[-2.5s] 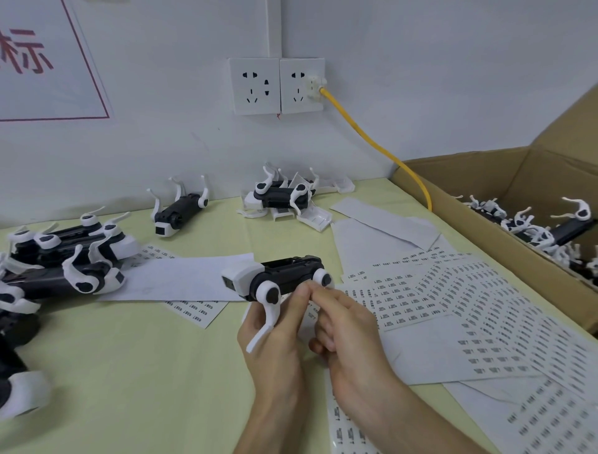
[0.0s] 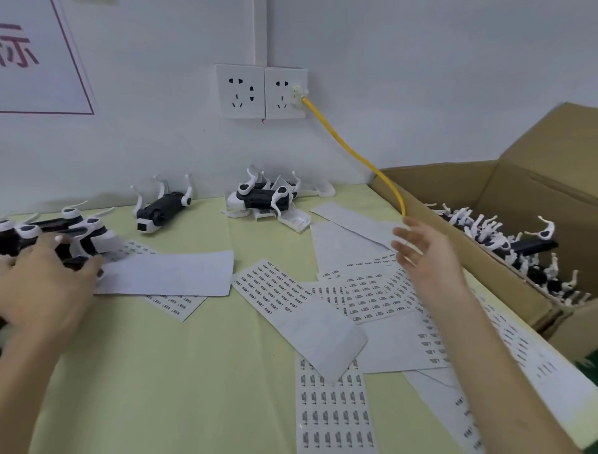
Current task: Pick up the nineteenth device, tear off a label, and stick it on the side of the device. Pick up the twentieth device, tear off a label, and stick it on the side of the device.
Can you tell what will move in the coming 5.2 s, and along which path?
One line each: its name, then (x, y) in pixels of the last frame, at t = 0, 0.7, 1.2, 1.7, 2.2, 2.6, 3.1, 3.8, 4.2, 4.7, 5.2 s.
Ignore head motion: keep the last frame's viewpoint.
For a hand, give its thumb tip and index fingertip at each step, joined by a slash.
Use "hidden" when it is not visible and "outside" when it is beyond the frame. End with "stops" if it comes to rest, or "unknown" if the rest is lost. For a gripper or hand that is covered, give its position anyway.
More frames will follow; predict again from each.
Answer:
black and white robot dog: (75, 264) (260, 252) (263, 250) (264, 250) (257, 257) (269, 271) (296, 289) (296, 292) (280, 283) (277, 278) (291, 287)
left hand: (93, 260)/(78, 260) (227, 236)/(244, 230) (249, 257)/(259, 245) (273, 250)/(291, 245) (232, 244)/(269, 241) (246, 244)/(296, 246) (290, 263)/(311, 254) (289, 263)/(319, 270) (260, 254)/(300, 253) (257, 255)/(298, 255) (275, 252)/(297, 252)
right hand: (410, 228)/(401, 221) (328, 247)/(319, 238) (283, 285)/(298, 234) (296, 256)/(292, 249) (287, 259)/(281, 251) (285, 273)/(270, 245) (290, 263)/(291, 245) (303, 262)/(299, 251) (298, 277)/(287, 245) (292, 279)/(283, 244) (292, 256)/(294, 253)

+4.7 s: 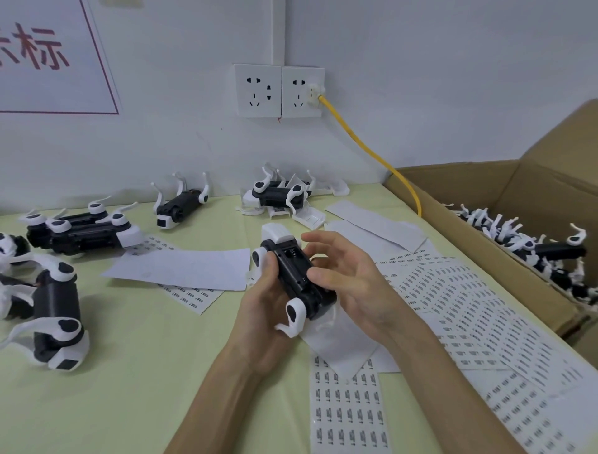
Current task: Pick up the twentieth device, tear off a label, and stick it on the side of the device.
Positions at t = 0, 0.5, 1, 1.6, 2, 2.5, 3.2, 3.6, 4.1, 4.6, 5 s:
black and white robot dog: (294, 273) (309, 281) (241, 261) (256, 267) (268, 278) (278, 276) (293, 285) (297, 286) (297, 286) (287, 279) (274, 269)
half-used white label sheet: (332, 330) (332, 330) (318, 324) (330, 250) (330, 257) (343, 258) (345, 291) (345, 288) (344, 283) (309, 273) (309, 273)
left hand: (273, 251)/(313, 252) (292, 249)/(312, 249) (215, 240)/(255, 242) (277, 253)/(257, 282) (288, 268)/(303, 245) (296, 265)/(315, 248) (320, 288)/(333, 264) (325, 295)/(334, 271) (324, 295)/(333, 273) (316, 276)/(313, 267) (290, 265)/(310, 264)
right hand: (308, 275)/(299, 240) (308, 253)/(310, 250) (298, 305)/(315, 277) (346, 237)/(344, 232) (342, 241)/(332, 234) (318, 262)/(325, 243) (334, 267)/(334, 271) (343, 264)/(340, 269) (349, 255)/(346, 261) (350, 250)/(348, 231) (342, 254)/(335, 239)

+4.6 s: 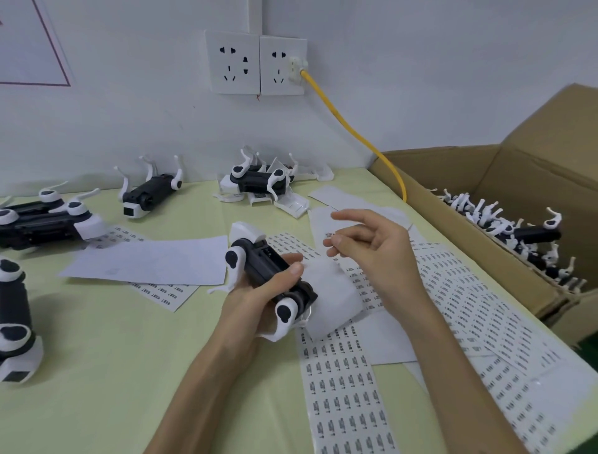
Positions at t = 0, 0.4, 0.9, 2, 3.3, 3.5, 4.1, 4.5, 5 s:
black and white robot dog: (268, 272) (254, 262) (266, 268) (244, 259) (233, 236) (233, 237) (232, 240) stops
left hand: (300, 268)/(297, 257) (271, 258)/(293, 255) (291, 264)/(311, 261) (242, 236)/(253, 248) (257, 242)/(261, 242) (254, 244)/(259, 244) (259, 243)/(248, 242) (258, 244)/(260, 248) (258, 246)/(250, 253)
right hand: (335, 239)/(333, 219) (327, 243)/(320, 227) (314, 245)/(322, 233) (318, 234)/(304, 230) (274, 278)/(246, 249) (273, 278)/(247, 250) (274, 279)/(246, 254) (275, 279)/(246, 256) (280, 276)/(247, 258)

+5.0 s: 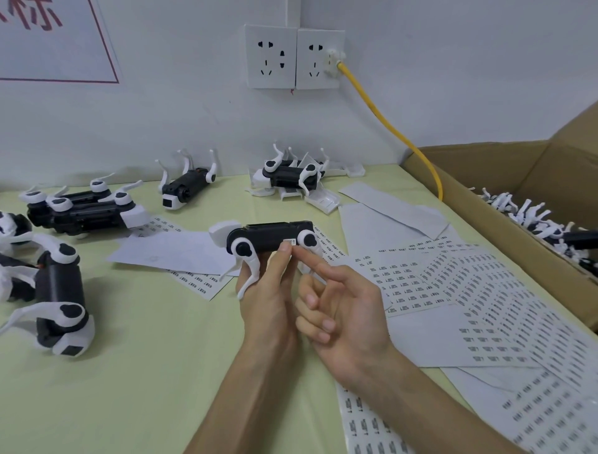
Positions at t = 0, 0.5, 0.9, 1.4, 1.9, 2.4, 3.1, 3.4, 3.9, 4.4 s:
black and white robot dog: (268, 237) (266, 241) (269, 240) (274, 241) (287, 233) (278, 236) (303, 229) (302, 224) (299, 238) (302, 234)
left hand: (292, 240)/(284, 247) (289, 246)/(274, 274) (292, 248)/(285, 246) (297, 242)/(298, 241) (293, 241)/(304, 236) (288, 242)/(297, 249) (304, 255)/(322, 240) (301, 236)/(318, 227) (320, 251)/(318, 229) (269, 232)/(306, 221)
right hand: (317, 270)/(282, 251) (316, 268)/(281, 253) (319, 257)/(320, 253) (310, 256)/(319, 236) (319, 248)/(318, 227) (301, 262)/(310, 236) (315, 265)/(332, 213) (337, 259)/(336, 199) (336, 261)/(339, 206) (316, 273)/(333, 217)

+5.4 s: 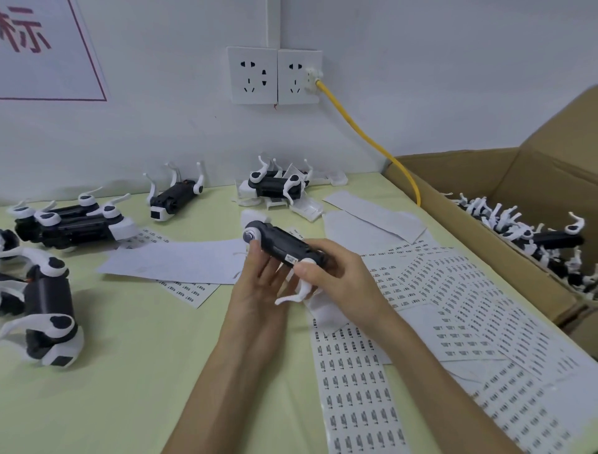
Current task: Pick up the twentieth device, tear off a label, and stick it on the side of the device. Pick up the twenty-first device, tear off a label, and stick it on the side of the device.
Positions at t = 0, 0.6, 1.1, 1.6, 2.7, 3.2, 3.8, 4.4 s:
black and white robot dog: (285, 247) (482, 200) hidden hidden hidden hidden hidden hidden
black and white robot dog: (49, 305) (49, 305) (49, 305) (49, 305) (219, 269) (320, 268) (288, 233) (273, 242)
half-used white label sheet: (322, 307) (319, 278) (312, 280) (299, 270) (299, 279) (346, 311) stops
left hand: (260, 239)/(294, 238) (310, 274)/(322, 267) (289, 268)/(307, 259) (83, 252)/(33, 216) (186, 205)/(197, 216) (285, 247)/(299, 255) (297, 261)/(312, 243) (243, 236)/(290, 224)
right hand: (296, 266)/(292, 251) (509, 194)/(477, 202) (310, 255)/(301, 235) (292, 285)/(286, 261) (295, 286)/(287, 266) (331, 276)/(312, 229) (313, 272)/(309, 224) (294, 281)/(302, 234)

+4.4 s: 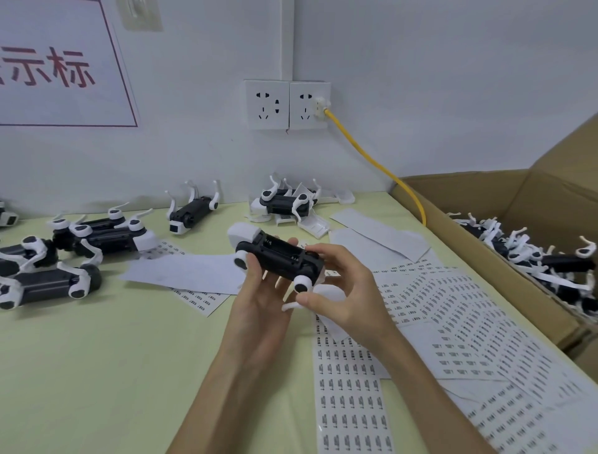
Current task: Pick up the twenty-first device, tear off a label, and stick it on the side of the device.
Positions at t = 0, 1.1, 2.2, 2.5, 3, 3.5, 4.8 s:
black and white robot dog: (278, 257) (320, 275) (302, 279) (298, 277) (294, 276) (263, 268) (306, 287)
half-used white label sheet: (327, 296) (327, 296) (327, 296) (327, 296) (327, 296) (323, 291) (323, 261)
left hand: (252, 250)/(295, 241) (314, 268)/(329, 267) (278, 259)/(317, 264) (274, 259)/(315, 264) (285, 261)/(296, 253) (244, 253)/(263, 249) (303, 273)/(322, 268)
right hand: (296, 294)/(306, 251) (317, 267)/(331, 268) (318, 283)/(309, 248) (313, 292)/(307, 249) (309, 278)/(305, 252) (320, 299)/(338, 272) (324, 271)/(330, 262)

